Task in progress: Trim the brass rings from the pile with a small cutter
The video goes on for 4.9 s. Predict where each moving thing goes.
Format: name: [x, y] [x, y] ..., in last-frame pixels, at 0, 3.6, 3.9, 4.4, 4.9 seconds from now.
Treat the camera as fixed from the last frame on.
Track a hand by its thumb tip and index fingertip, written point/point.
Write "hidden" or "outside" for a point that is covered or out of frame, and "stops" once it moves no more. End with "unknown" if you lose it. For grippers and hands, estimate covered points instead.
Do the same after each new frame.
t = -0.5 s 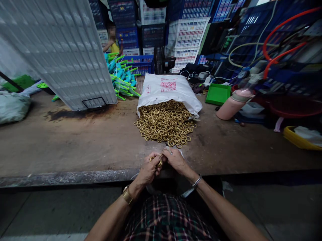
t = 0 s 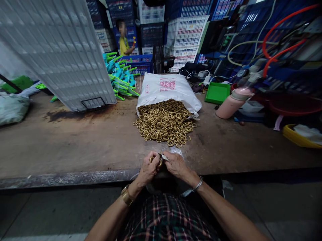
small cutter with white handle: [165, 157] [184, 148] [182, 151] [176, 153] [173, 155]
brass ring: hidden [174, 147] [173, 151] [168, 161] [166, 162]
right hand: [167, 160]/[163, 160] [178, 146]/[176, 147] [175, 151]/[175, 154] [170, 156]/[171, 160] [166, 157]/[168, 162]

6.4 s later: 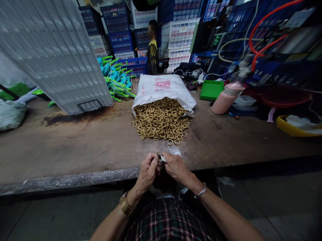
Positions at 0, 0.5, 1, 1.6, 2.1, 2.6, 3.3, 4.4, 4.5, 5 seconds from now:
small cutter with white handle: [163, 159] [171, 141] [171, 142] [166, 155] [167, 151] [164, 151] [167, 151] [170, 149] [177, 143] [178, 141]
right hand: [167, 161]/[162, 160] [171, 143]/[172, 140] [174, 144]/[171, 142] [161, 153]/[162, 158] [161, 154]/[161, 157] [158, 153]/[161, 159] [161, 153]/[163, 159] [173, 152]/[171, 150] [178, 146]/[177, 144] [178, 142]/[178, 142]

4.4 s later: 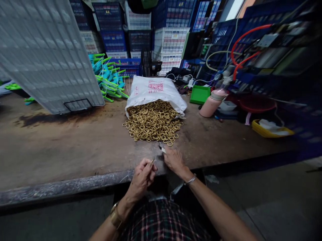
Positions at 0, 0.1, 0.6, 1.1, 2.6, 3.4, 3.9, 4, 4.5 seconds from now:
small cutter with white handle: [163, 150] [170, 144] [171, 142] [159, 150] [153, 161] [172, 139] [171, 141] [171, 141] [165, 146]
brass ring: [170, 143] [169, 143] [168, 145] [153, 160] [146, 162] hidden hidden hidden hidden
left hand: [151, 161]/[153, 167] [150, 161]/[153, 166] [148, 158]/[148, 164] [153, 160]/[153, 160] [146, 159]/[147, 163] [146, 159]/[150, 166] [147, 158]/[147, 162] [147, 158]/[147, 163] [152, 152]/[151, 154]
right hand: [165, 153]/[163, 151] [170, 147]/[169, 145] [171, 143]/[171, 143] [153, 155]/[153, 155] [155, 164]/[150, 164] [172, 142]/[170, 140] [173, 141]/[171, 140] [172, 143]/[170, 142] [160, 147]/[159, 149]

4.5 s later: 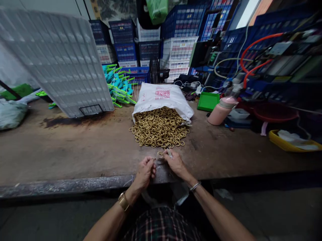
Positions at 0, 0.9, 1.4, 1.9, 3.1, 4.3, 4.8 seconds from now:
small cutter with white handle: [169, 153] [168, 153] [164, 154] [160, 161] [160, 157] stops
brass ring: [161, 153] [159, 158] [158, 161] [156, 160] [152, 162] stops
left hand: [156, 158]/[155, 160] [158, 157]/[159, 159] [158, 159]/[158, 164] [157, 158]/[156, 164] [149, 159]/[151, 164] [151, 161]/[151, 165] [150, 162]/[150, 166]
right hand: [164, 154]/[164, 156] [160, 154]/[161, 157] [159, 157]/[161, 162] [161, 162]/[159, 165] [154, 159]/[154, 165] stops

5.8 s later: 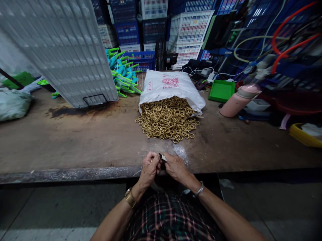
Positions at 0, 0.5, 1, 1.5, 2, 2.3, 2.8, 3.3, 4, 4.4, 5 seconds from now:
small cutter with white handle: [164, 158] [178, 142] [178, 138] [179, 144] [170, 147] [168, 150] [168, 152] [169, 149] [164, 158] [175, 145] [177, 142]
brass ring: hidden hidden hidden [172, 146] [162, 155] [161, 157] [162, 158] [162, 157] [160, 158] [163, 157] hidden
left hand: [159, 154]/[158, 159] [159, 153]/[158, 157] [156, 154]/[157, 157] [156, 154]/[154, 158] [161, 155]/[161, 152] [161, 156]/[162, 156] [163, 156]/[162, 160] [161, 156]/[161, 161] [160, 155]/[159, 161] [161, 156]/[163, 163] [155, 155]/[155, 159]
right hand: [168, 162]/[162, 160] [179, 143]/[177, 141] [178, 139]/[178, 137] [173, 145]/[173, 146] [163, 154]/[164, 153] [162, 156]/[163, 157] [163, 153]/[165, 158] [165, 152]/[166, 158] [168, 162]/[163, 160] [176, 147]/[174, 146] [179, 143]/[178, 143]

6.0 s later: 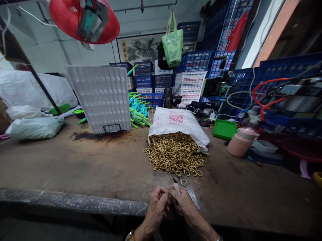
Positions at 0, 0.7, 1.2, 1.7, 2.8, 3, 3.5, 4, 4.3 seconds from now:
small cutter with white handle: [177, 187] [179, 190] [183, 196] [175, 206] [175, 203] [187, 184] [184, 182] [178, 194] [176, 196]
handful of brass rings: hidden hidden hidden hidden hidden [167, 220] [162, 215] hidden hidden
brass ring: [169, 193] [172, 200] [175, 203] [172, 205] [170, 208] hidden hidden hidden hidden
brass ring: [184, 183] [184, 183] [184, 183] [184, 183] [184, 183] [184, 183] [183, 186] [170, 200] [170, 200]
left hand: [169, 190]/[168, 195] [173, 201]/[172, 206] [174, 204]/[173, 212] [171, 202]/[170, 210] [172, 208]/[170, 217] [170, 204]/[172, 214] [166, 198]/[165, 203] [170, 198]/[171, 205] [171, 200]/[172, 208]
right hand: [168, 187]/[171, 193] [172, 196]/[173, 200] [176, 198]/[176, 204] [179, 213]/[172, 207] [181, 208]/[176, 204] [188, 189]/[187, 186] [185, 185]/[184, 184] [171, 195]/[172, 200] [171, 196]/[174, 202]

